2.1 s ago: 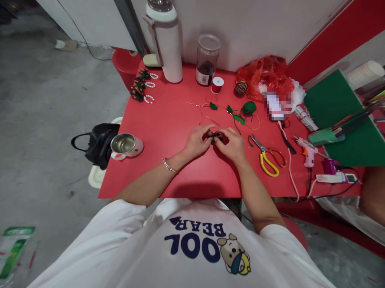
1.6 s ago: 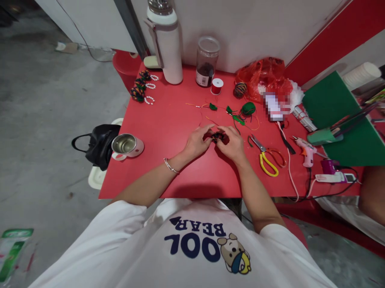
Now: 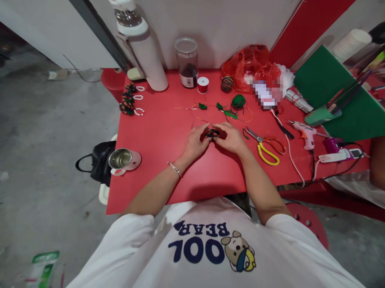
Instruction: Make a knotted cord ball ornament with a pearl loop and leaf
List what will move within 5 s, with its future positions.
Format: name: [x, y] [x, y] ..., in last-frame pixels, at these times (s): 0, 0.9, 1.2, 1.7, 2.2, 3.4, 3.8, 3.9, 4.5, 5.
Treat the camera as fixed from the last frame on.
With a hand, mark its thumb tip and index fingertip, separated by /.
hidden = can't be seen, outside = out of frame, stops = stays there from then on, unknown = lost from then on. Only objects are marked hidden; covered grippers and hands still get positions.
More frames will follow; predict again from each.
left hand: [208, 138]/[210, 125] [206, 137]/[207, 123] [206, 137]/[207, 122] [203, 139]/[205, 133] [203, 138]/[206, 135] [196, 130]/[199, 128] [195, 120]/[197, 118] [195, 121]/[197, 118] [198, 118]/[197, 117] [201, 118]/[199, 117]
right hand: [215, 137]/[210, 127] [215, 138]/[210, 131] [216, 138]/[211, 130] [221, 134]/[217, 130] [219, 133]/[215, 133] [220, 126]/[216, 125] [222, 108]/[220, 104] [221, 109]/[218, 105] [224, 104]/[221, 105] [227, 109]/[224, 109]

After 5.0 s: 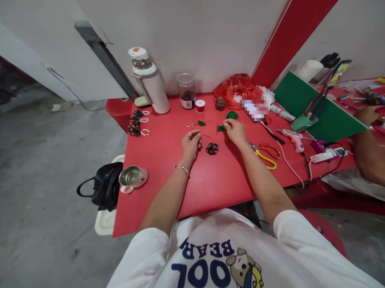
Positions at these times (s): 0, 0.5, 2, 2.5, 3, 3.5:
spool of red thread: [200, 106] [200, 106] [200, 106] [204, 106] [210, 103] [207, 95]
length of thin red thread: hidden hidden [205, 111] [200, 70] [215, 60] [219, 125]
left hand: [202, 132]/[200, 132] [203, 132]/[201, 133] [192, 122]/[194, 121] [192, 122]/[195, 122] [198, 121]/[198, 113] [203, 117]/[205, 109]
right hand: [224, 124]/[221, 123] [225, 124]/[225, 126] [201, 102]/[201, 105] [207, 60]/[206, 62] [225, 41]/[223, 49] [227, 121]/[226, 125]

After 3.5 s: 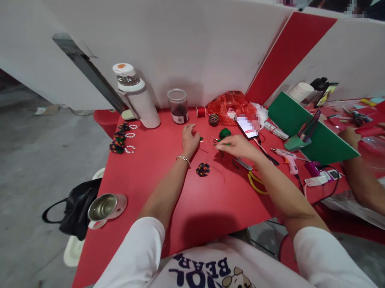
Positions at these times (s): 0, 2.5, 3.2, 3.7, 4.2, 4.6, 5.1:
clear bag of white pearls: hidden [205, 139] [192, 144] [188, 149] [187, 146] [183, 141] [181, 140]
length of thin red thread: [211, 144] [217, 172] [217, 172] [217, 172] [217, 172] [217, 172] hidden
right hand: [219, 143]/[218, 146] [206, 131]/[208, 131] [208, 143]/[203, 135] [236, 117]/[234, 114] [235, 113]/[233, 110] [205, 151]/[200, 150] [205, 144]/[203, 145]

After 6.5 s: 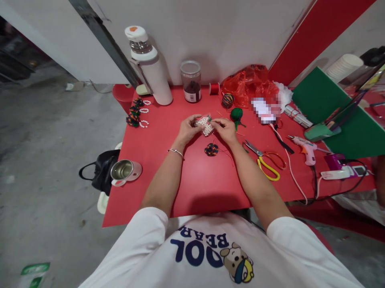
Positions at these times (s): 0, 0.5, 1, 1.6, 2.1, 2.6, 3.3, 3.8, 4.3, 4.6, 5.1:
clear bag of white pearls: [205, 125] [205, 125] [206, 124] [206, 125] [205, 125] [205, 125] [206, 124] [206, 124] [211, 119] stops
left hand: [206, 128]/[202, 116] [207, 130]/[205, 118] [206, 129]/[203, 115] [207, 131]/[204, 115] [204, 124]/[198, 112] [195, 117]/[190, 114] [180, 209]/[180, 204] [192, 167]/[195, 170] [211, 121]/[208, 121] [210, 121]/[208, 121] [209, 121]/[208, 118]

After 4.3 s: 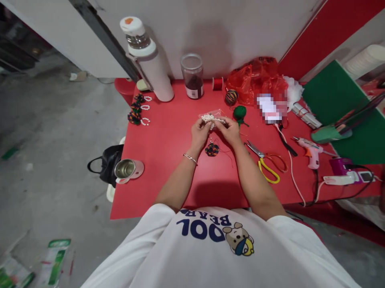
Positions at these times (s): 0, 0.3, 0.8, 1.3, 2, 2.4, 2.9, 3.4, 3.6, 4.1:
clear bag of white pearls: [212, 119] [213, 118] [213, 118] [203, 113] stops
green leaf piece with cord: [240, 122] [240, 122] [240, 122] [240, 122] [231, 126] [232, 127] [235, 127] stops
left hand: [213, 120]/[210, 120] [211, 120]/[210, 120] [211, 120]/[209, 116] [200, 120]/[191, 115] [202, 121]/[203, 119] [205, 121]/[205, 119] [204, 121]/[204, 119] [203, 120]/[203, 118] [202, 119]/[203, 118] [221, 110]/[209, 96]
right hand: [215, 121]/[214, 119] [216, 121]/[216, 120] [215, 121]/[216, 119] [217, 117]/[217, 112] [233, 111]/[230, 113] [238, 109]/[232, 115] [245, 104]/[239, 109] [219, 85]/[218, 77] [216, 88]/[214, 79] [221, 87]/[219, 73]

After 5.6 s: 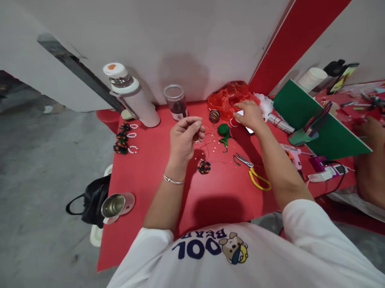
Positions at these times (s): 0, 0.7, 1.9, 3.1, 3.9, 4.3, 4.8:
length of thin red thread: [208, 132] [208, 141] [201, 149] [197, 161] stops
left hand: [203, 120]/[201, 120] [205, 135]/[203, 135] [193, 153]/[194, 153] [195, 153]/[194, 154] [196, 154]/[195, 154] [199, 157]/[196, 157] [199, 157]/[196, 156]
right hand: [230, 117]/[228, 113] [267, 168]/[266, 163] [209, 150]/[206, 150] [202, 160]/[197, 164] stops

